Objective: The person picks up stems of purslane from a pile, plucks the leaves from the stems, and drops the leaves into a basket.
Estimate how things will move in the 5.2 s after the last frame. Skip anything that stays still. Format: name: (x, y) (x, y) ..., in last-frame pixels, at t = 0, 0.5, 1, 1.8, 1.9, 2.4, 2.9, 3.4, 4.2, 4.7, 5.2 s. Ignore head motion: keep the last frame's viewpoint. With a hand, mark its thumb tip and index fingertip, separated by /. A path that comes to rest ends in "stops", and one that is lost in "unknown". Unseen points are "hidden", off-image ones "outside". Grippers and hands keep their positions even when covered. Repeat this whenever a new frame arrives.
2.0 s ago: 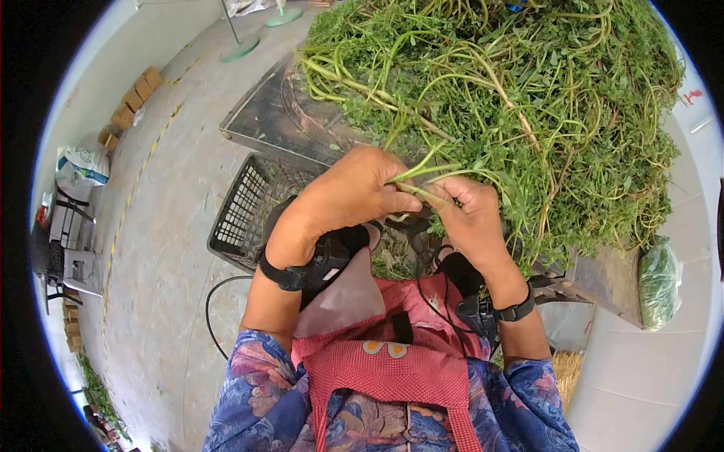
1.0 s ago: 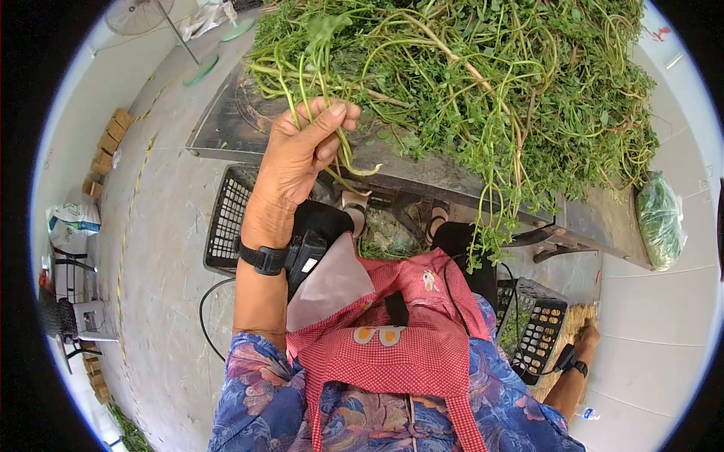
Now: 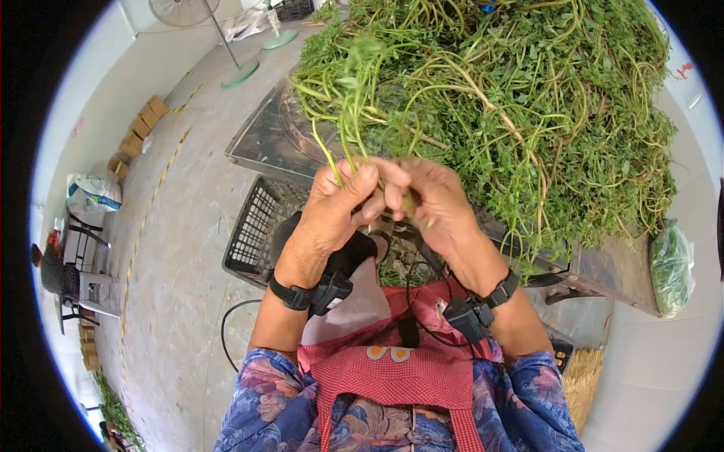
bunch of purslane stems: (355, 158) (384, 129) (426, 114) (408, 128) (409, 129) (409, 136) (417, 138) (419, 158) (439, 168) (437, 167) (461, 190)
handful of purslane leaves: hidden hidden hidden hidden hidden hidden hidden (512, 232) (538, 253) (548, 193) (520, 202)
left hand: (370, 166)/(400, 176) (405, 132)/(405, 165) (443, 113)/(459, 150) (434, 130)/(443, 154) (436, 128)/(447, 152) (438, 140)/(447, 161) (445, 142)/(454, 163) (453, 168)/(458, 187) (464, 202)/(465, 214) (468, 183)/(470, 198) (479, 206)/(474, 219)
right hand: (403, 164)/(392, 172) (611, 82)/(603, 75) (498, 123)/(489, 101) (537, 103)/(531, 99) (538, 104)/(524, 98) (490, 158)/(457, 118) (481, 148)/(474, 138) (510, 175)/(499, 210) (516, 246)/(522, 244) (565, 145)/(549, 173) (496, 186)/(492, 186)

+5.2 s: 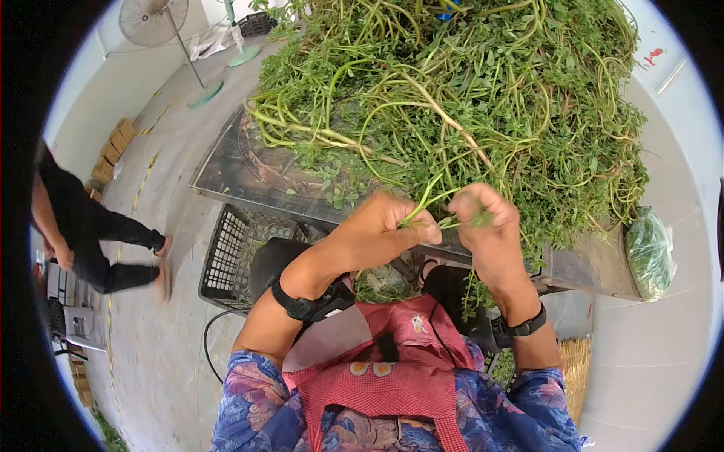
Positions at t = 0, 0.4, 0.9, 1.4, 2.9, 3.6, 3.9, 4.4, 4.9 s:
bunch of purslane stems: (419, 212) (392, 185) (421, 204) (384, 187) (409, 126) (421, 132) (407, 189) (409, 270) (414, 276)
thick tan branching purslane stem: (455, 124) (455, 124) (455, 124) (455, 124) (467, 165) (477, 178) (487, 192) stops
handful of purslane leaves: (481, 219) (558, 214) (527, 218) (576, 211) (567, 176) (536, 223) (521, 242) (484, 276) (484, 282)
left hand: (438, 228)/(435, 241) (422, 191)/(425, 211) (452, 221)/(456, 228) (416, 191)/(406, 217) (443, 114)/(451, 130) (461, 123)/(461, 143) (454, 193)/(447, 214) (452, 286)/(448, 294) (443, 282)/(449, 289)
right hand: (454, 206)/(451, 206) (568, 183)/(553, 174) (498, 205)/(486, 203) (592, 178)/(578, 183) (547, 150)/(539, 139) (492, 212)/(494, 225) (504, 226)/(497, 233) (458, 267)/(452, 264) (465, 269)/(448, 259)

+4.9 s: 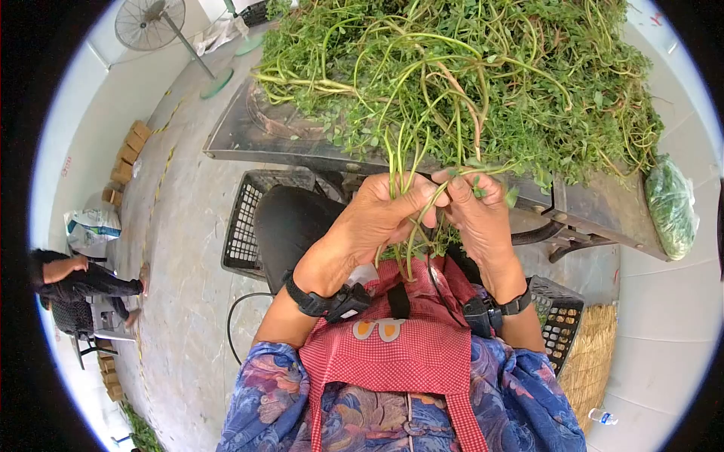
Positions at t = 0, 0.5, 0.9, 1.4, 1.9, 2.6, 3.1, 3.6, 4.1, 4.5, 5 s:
bunch of purslane stems: (403, 186) (405, 186) (396, 171) (400, 173) (389, 182) (410, 189) (394, 172) (365, 157) (358, 149) (345, 118) (358, 93)
handful of purslane leaves: (480, 192) (506, 184) (479, 228) (483, 217) (487, 205) (497, 208) (498, 212) hidden hidden hidden hidden
left hand: (431, 188)/(441, 200) (440, 187)/(442, 202) (422, 163)/(432, 178) (427, 168)/(436, 188) (407, 179)/(420, 202) (443, 194)/(441, 216) (418, 167)/(424, 193) (374, 140)/(395, 174) (369, 135)/(391, 174) (359, 104)/(386, 134) (386, 84)/(376, 127)
right hand: (455, 177)/(439, 171) (482, 162)/(479, 171) (472, 198)/(455, 186) (466, 190)/(465, 196) (497, 179)/(471, 157) (460, 189)/(462, 179) (488, 184)/(472, 180) (584, 299)/(587, 304) (526, 178)/(522, 169) (511, 96)/(503, 94) (540, 38)/(524, 37)

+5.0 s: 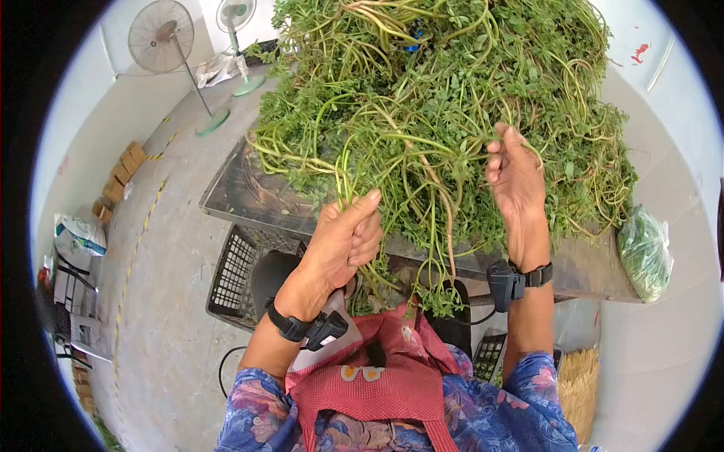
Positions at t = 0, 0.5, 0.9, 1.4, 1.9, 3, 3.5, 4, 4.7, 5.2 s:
bunch of purslane stems: (345, 199) (314, 172) (326, 179) (266, 156) (287, 166) (309, 186) (335, 202) (334, 202) (345, 209) (339, 200)
left hand: (369, 190)/(358, 231) (342, 151)/(362, 171) (359, 171)/(360, 185) (287, 142)/(297, 150) (311, 152)/(324, 154) (333, 181)/(339, 179) (360, 200)/(363, 200) (366, 204)/(367, 208) (373, 208)/(373, 220) (360, 194)/(367, 206)
right hand: (512, 132)/(498, 129) (402, 165)/(387, 151) (376, 226)/(355, 220) (453, 171)/(442, 148) (447, 152)/(446, 133) (400, 202)/(431, 146) (368, 225)/(402, 151) (409, 194)/(416, 164) (387, 198)/(387, 203) (384, 217)/(381, 207)

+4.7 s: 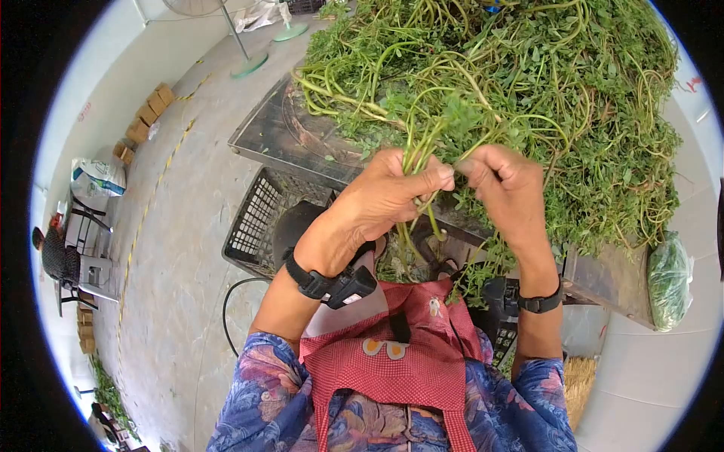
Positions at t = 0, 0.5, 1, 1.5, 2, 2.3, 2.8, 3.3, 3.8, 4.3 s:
bunch of purslane stems: (415, 164) (409, 153) (409, 153) (423, 113) (418, 104) (423, 115) (426, 123) (417, 113) (456, 129) (473, 138)
left hand: (451, 170)/(446, 183) (438, 150)/(440, 165) (437, 151)/(439, 167) (447, 122)/(452, 132) (442, 110)/(449, 117) (439, 124)/(447, 135) (450, 134)/(452, 142) (444, 113)/(450, 131) (437, 139)/(451, 108) (450, 144)/(460, 118)
right hand: (466, 161)/(462, 166) (464, 183)/(459, 170) (419, 226)/(431, 215) (524, 117)/(513, 103) (470, 88)/(468, 69) (466, 109)/(463, 85) (467, 104)/(463, 118) (519, 70)/(518, 76) (521, 104)/(496, 124) (513, 141)/(500, 149)

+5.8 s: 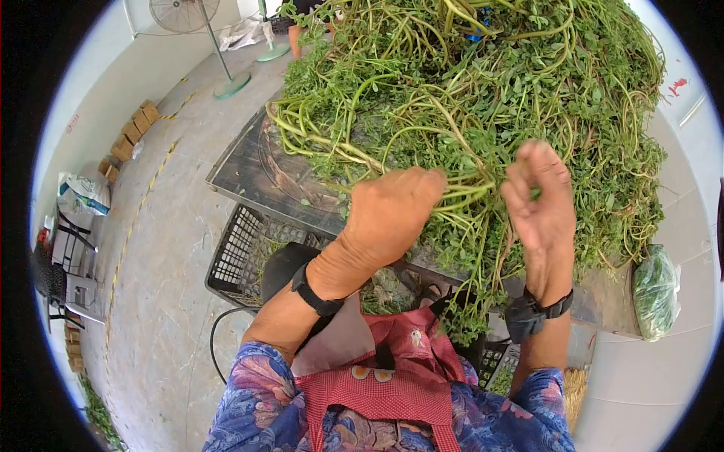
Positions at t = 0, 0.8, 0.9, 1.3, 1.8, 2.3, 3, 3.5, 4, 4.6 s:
bunch of purslane stems: (450, 194) (397, 173) (395, 172) (394, 169) (388, 157) (384, 151) (428, 129) (450, 153) (347, 139) (373, 145)
handful of purslane leaves: (534, 193) (525, 186) (524, 186) (520, 182) (540, 142) (532, 212) hidden hidden (605, 208) (556, 250)
left hand: (421, 198)/(438, 177) (430, 173)/(436, 192) (428, 172)/(433, 191) (422, 174)/(432, 189) (419, 161)/(427, 175) (416, 149)/(425, 167) (455, 129)/(458, 164) (471, 167)/(465, 187) (367, 102)/(380, 134) (390, 109)/(399, 140)
right hand: (537, 151)/(525, 155) (517, 136)/(497, 130) (494, 151)/(473, 150) (481, 172)/(468, 164) (559, 117)/(547, 117) (532, 153)/(528, 123) (487, 164)/(480, 150) (488, 187)/(488, 171) (627, 175)/(617, 180) (562, 211)/(550, 210)

